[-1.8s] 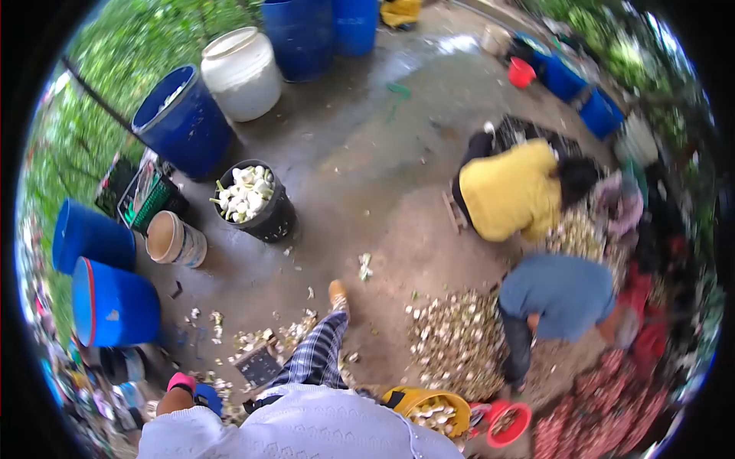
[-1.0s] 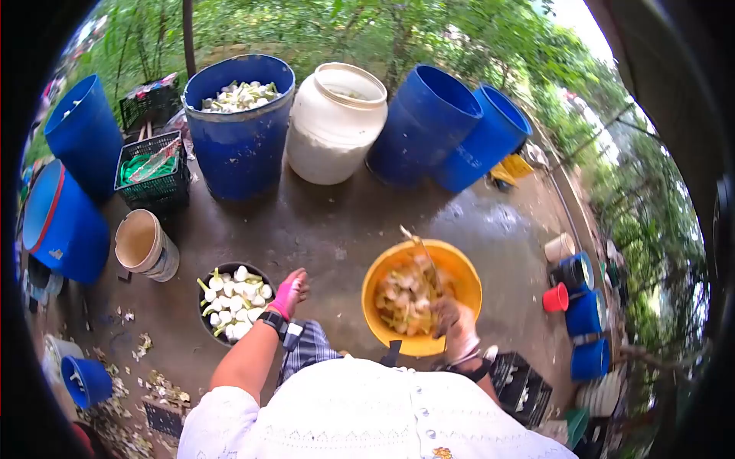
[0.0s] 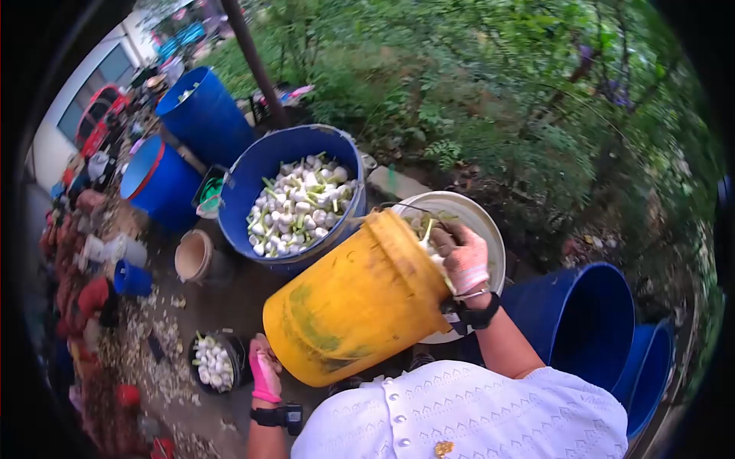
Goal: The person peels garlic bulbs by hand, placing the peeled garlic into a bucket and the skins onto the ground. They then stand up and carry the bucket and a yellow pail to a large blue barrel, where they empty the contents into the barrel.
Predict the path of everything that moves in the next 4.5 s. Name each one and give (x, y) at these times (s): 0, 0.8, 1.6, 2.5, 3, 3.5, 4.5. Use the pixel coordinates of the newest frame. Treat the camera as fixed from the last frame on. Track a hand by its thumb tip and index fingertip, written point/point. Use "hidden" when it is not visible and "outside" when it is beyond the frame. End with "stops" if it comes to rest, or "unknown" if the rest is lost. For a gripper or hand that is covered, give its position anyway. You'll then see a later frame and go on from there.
yellow plastic bucket: (358, 301) (411, 261) (479, 192) (431, 265) (427, 268) (422, 224) (247, 449)
left hand: (257, 342)/(269, 349) (470, 261)/(479, 252) (385, 273)/(395, 270) (415, 281)/(411, 271) (406, 279)/(403, 276) (366, 315)/(357, 295) outside
right hand: (437, 235)/(441, 228) (500, 237)/(488, 244) (515, 218)/(506, 216) (516, 252)/(525, 228) (496, 247)/(501, 237) (512, 205)/(497, 178) (309, 336)/(314, 335)

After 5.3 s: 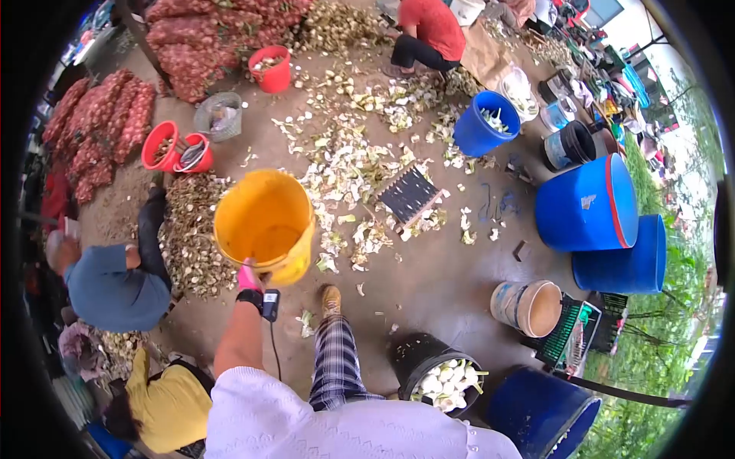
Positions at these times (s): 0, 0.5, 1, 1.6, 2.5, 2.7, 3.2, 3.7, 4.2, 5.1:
yellow plastic bucket: (265, 227) (255, 129) (255, 129) (255, 129) (258, 117) (262, 95) stops
left hand: (248, 257)/(252, 256) (305, 240)/(310, 235) (330, 266)/(338, 255) (198, 164)/(208, 163) (259, 331)/(266, 323) (212, 274)/(216, 276) (192, 164)/(190, 166) (199, 95)/(206, 81) (281, 181)/(308, 163) (303, 91)/(319, 83)
right hand: (462, 428)/(463, 432) (461, 331)/(467, 322) (362, 300)/(379, 277) (261, 114)/(278, 100) (250, 104)/(249, 100) (260, 97)/(260, 93) (246, 116)/(248, 108) (203, 99)/(215, 103) (285, 167)/(282, 162) (284, 100)/(301, 98)

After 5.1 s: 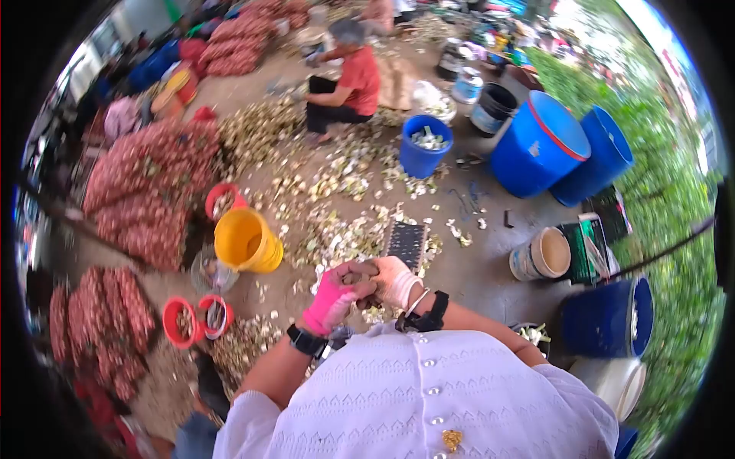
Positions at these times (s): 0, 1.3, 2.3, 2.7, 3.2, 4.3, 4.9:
left hand: (373, 287)/(373, 274) (273, 270)/(278, 273) (298, 212)/(310, 224) (286, 197)/(294, 204) (273, 171)/(282, 177) (246, 174)/(267, 159) (261, 192)/(267, 167)
right hand: (356, 292)/(356, 279) (382, 256)/(382, 263) (330, 202)/(307, 207) (307, 180)/(294, 187) (296, 164)/(282, 162) (292, 169)/(286, 180) (278, 181)/(275, 192)

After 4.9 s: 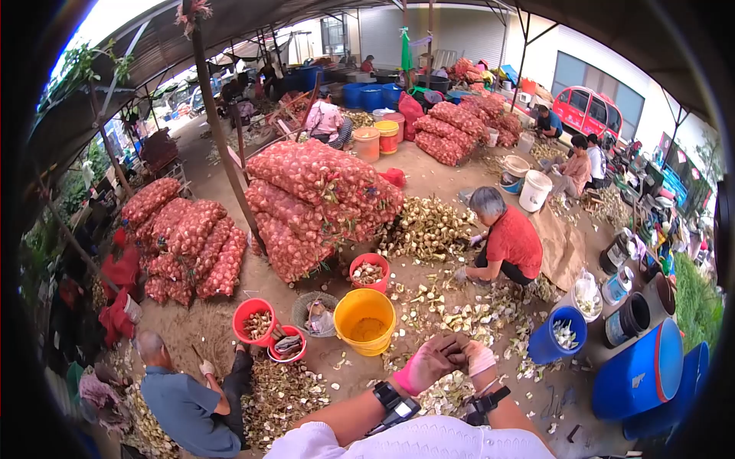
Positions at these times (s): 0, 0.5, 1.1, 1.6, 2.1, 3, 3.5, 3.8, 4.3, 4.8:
left hand: (450, 360)/(466, 338) (459, 377)/(466, 349) (441, 365)/(459, 352) (454, 351)/(454, 356) (441, 384)/(457, 370) (399, 354)/(399, 351) (342, 363)/(342, 361) (321, 373)/(320, 371) (319, 390)/(318, 388) (324, 371)/(325, 369)
right hand: (458, 342)/(448, 348) (480, 347)/(470, 352) (471, 337)/(461, 344) (451, 350)/(442, 349) (488, 337)/(476, 344) (477, 425)/(473, 426) outside (458, 401)/(458, 406) (466, 409)/(465, 413) (457, 431)/(454, 434)

